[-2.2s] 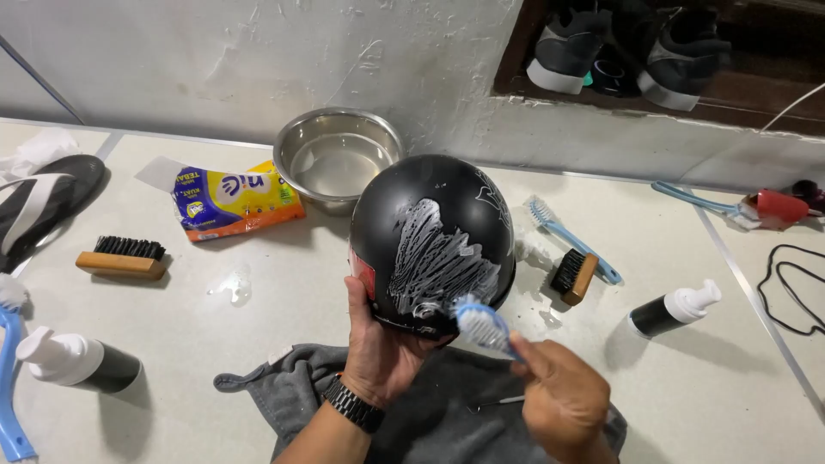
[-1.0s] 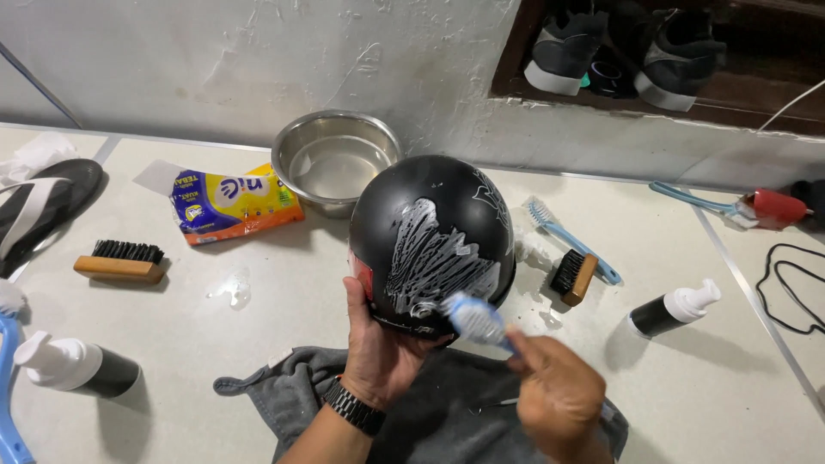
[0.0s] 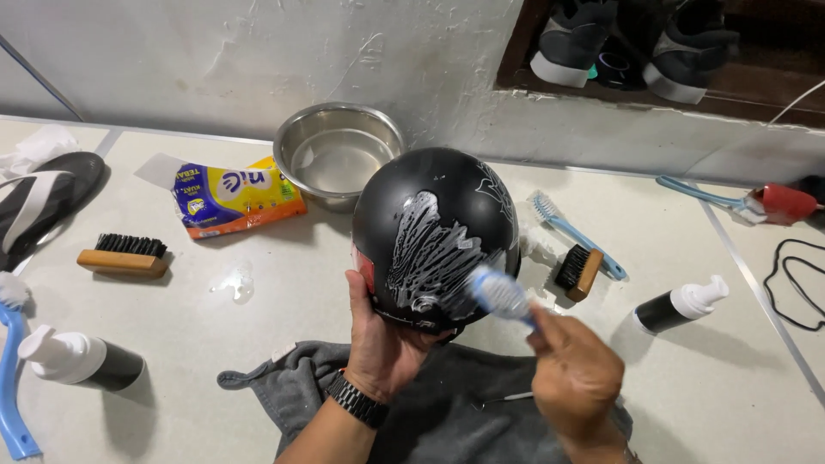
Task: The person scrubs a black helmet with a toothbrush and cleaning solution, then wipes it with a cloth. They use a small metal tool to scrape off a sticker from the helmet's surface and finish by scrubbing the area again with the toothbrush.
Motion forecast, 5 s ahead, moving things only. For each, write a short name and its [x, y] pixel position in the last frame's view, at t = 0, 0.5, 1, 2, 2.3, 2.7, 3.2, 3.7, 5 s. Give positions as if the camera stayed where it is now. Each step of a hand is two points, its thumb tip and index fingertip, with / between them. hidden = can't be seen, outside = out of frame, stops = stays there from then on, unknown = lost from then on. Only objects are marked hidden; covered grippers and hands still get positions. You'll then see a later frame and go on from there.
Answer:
long blue scrub brush with white bristles: [547, 338] [539, 329] [552, 341] [530, 345] [511, 368] [549, 339] [537, 347] [531, 348] [526, 350]
right hand: [524, 334]/[527, 317] [516, 331]/[522, 310] [532, 343]/[546, 308] [496, 334]/[500, 318] [477, 362]/[478, 334] [521, 314]/[527, 301] [507, 327]/[510, 307] [499, 329]/[504, 317] [486, 344]/[486, 326]

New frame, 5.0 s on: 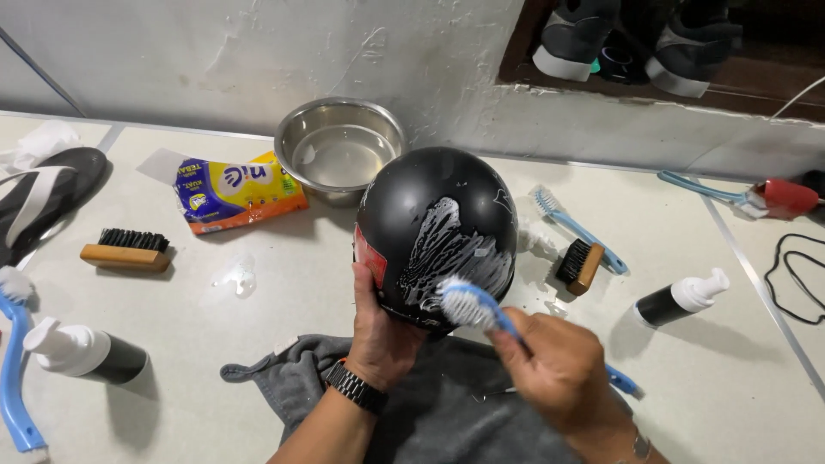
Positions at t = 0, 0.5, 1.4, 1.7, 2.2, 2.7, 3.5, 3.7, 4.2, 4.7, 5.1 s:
long blue scrub brush with white bristles: [530, 342] [533, 331] [538, 311] [518, 328] [502, 338] [641, 391] [665, 380] stops
dark gray cloth: [438, 403] [438, 403] [438, 403] [438, 403] [438, 403] [438, 403] [438, 403] [438, 403] [458, 408] [425, 384] [428, 384]
thin metal pick tool: [522, 390] [522, 390] [522, 390] [522, 390] [522, 390] [522, 390] [566, 307] stops
left hand: [357, 266]/[415, 245] [368, 266]/[419, 240] [385, 271]/[439, 261] [383, 270]/[438, 253] [379, 271]/[441, 256] [358, 268]/[422, 241] [355, 265]/[420, 246] [355, 267]/[419, 247] [355, 265]/[418, 243] [356, 264]/[422, 239] [349, 264]/[415, 238]
right hand: [490, 336]/[490, 318] [507, 319]/[509, 310] [527, 284]/[530, 281] [513, 300]/[524, 293] [503, 304]/[511, 304] [635, 371]/[631, 356] [570, 321]/[566, 333] [567, 358]/[570, 349] [614, 383]/[601, 360] [456, 319]/[455, 276] [505, 348]/[522, 328]

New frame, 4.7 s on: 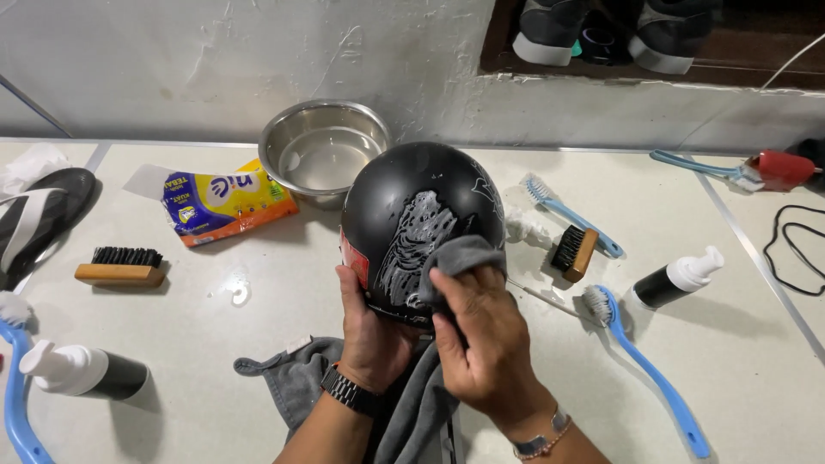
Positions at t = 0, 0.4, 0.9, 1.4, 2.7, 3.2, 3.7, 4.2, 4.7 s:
dark gray cloth: [412, 380] [419, 380] [413, 385] [407, 369] [407, 391] [403, 398] [414, 386] [428, 366] [409, 396]
left hand: [341, 266]/[407, 236] [334, 266]/[400, 236] [330, 262]/[369, 224] [351, 265]/[411, 239] [347, 271]/[418, 255] [354, 268]/[427, 251] [346, 265]/[398, 237] [353, 263]/[400, 229] [356, 266]/[417, 259]
right hand: [440, 314]/[435, 272] [494, 338]/[510, 318] [437, 355]/[425, 324] [455, 259]/[458, 207] [459, 354]/[463, 312] [418, 346]/[390, 319] [431, 328]/[420, 280] [444, 258]/[461, 195] [432, 352]/[401, 337]

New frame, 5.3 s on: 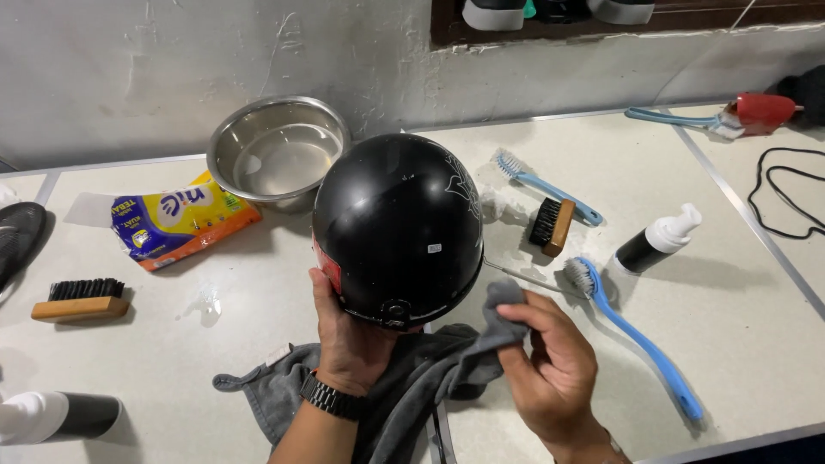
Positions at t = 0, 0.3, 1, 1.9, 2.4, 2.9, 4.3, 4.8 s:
dark gray cloth: [406, 387] [399, 388] [396, 388] [397, 387] [387, 391] [389, 387] [392, 398] [395, 395]
left hand: [312, 272]/[382, 251] [312, 273]/[383, 248] [312, 272]/[383, 241] [305, 271]/[385, 248] [300, 269]/[374, 241] [298, 270]/[384, 239] [318, 281]/[379, 246] [308, 284]/[358, 239]
right hand: [497, 336]/[500, 313] [459, 320]/[444, 310] [476, 304]/[454, 292] [472, 284]/[455, 277] [434, 322]/[423, 313] [442, 300]/[438, 250] [457, 301]/[460, 261] [463, 278]/[459, 254]

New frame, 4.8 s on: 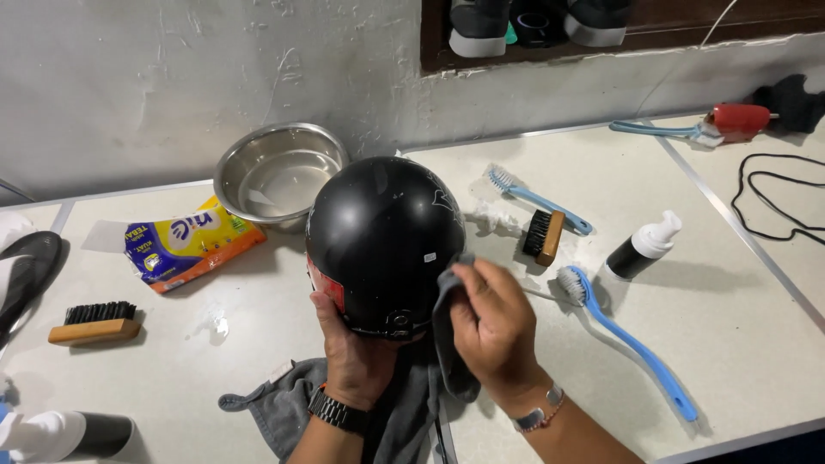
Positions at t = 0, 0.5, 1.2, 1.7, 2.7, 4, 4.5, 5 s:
black helmet: [385, 249] [382, 250] [407, 262] [430, 308] [417, 323] [404, 317] [409, 317] [413, 317]
dark gray cloth: [400, 400] [411, 386] [425, 397] [429, 419] [381, 459] [377, 434] [383, 446] [397, 446]
left hand: [314, 296]/[361, 253] [296, 291]/[356, 254] [305, 281]/[360, 249] [334, 337]/[370, 344] [419, 258]/[442, 238] [411, 269]/[431, 244] stops
right hand: [460, 287]/[455, 263] [535, 378]/[532, 365] [586, 397]/[553, 377] [579, 395]/[550, 375] [441, 362]/[439, 309] [447, 365]/[463, 368] [461, 387]/[485, 405] [488, 387]/[507, 380]

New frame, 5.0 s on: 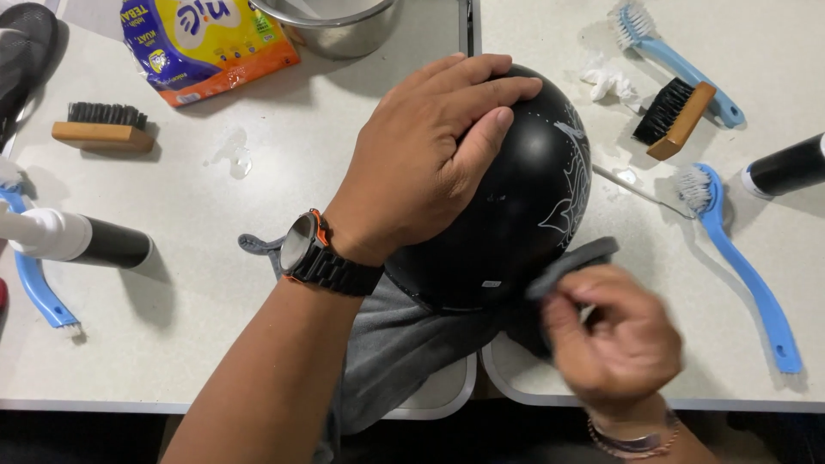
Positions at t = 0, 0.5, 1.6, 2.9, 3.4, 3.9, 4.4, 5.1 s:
black helmet: [485, 187] [490, 191] [488, 197] [500, 188] [501, 188] [500, 191] [498, 193] [493, 193]
dark gray cloth: [432, 335] [465, 331] stops
thin metal pick tool: [633, 189] [633, 189] [737, 180] [649, 286] [650, 306] [645, 306] [633, 317] [629, 321]
left hand: [504, 113]/[535, 85] [505, 112]/[534, 88] [501, 114]/[530, 90] [505, 111]/[464, 147] [507, 114]/[493, 139] [503, 110]/[456, 147] [502, 104]/[441, 146] [484, 115]/[442, 142]
right hand: [553, 294]/[584, 291] [676, 328]/[660, 299] [717, 175]/[721, 174] [586, 292]/[614, 282] [553, 291]/[580, 289] [547, 282]/[579, 284] [541, 285]/[581, 291] [544, 281]/[578, 294]

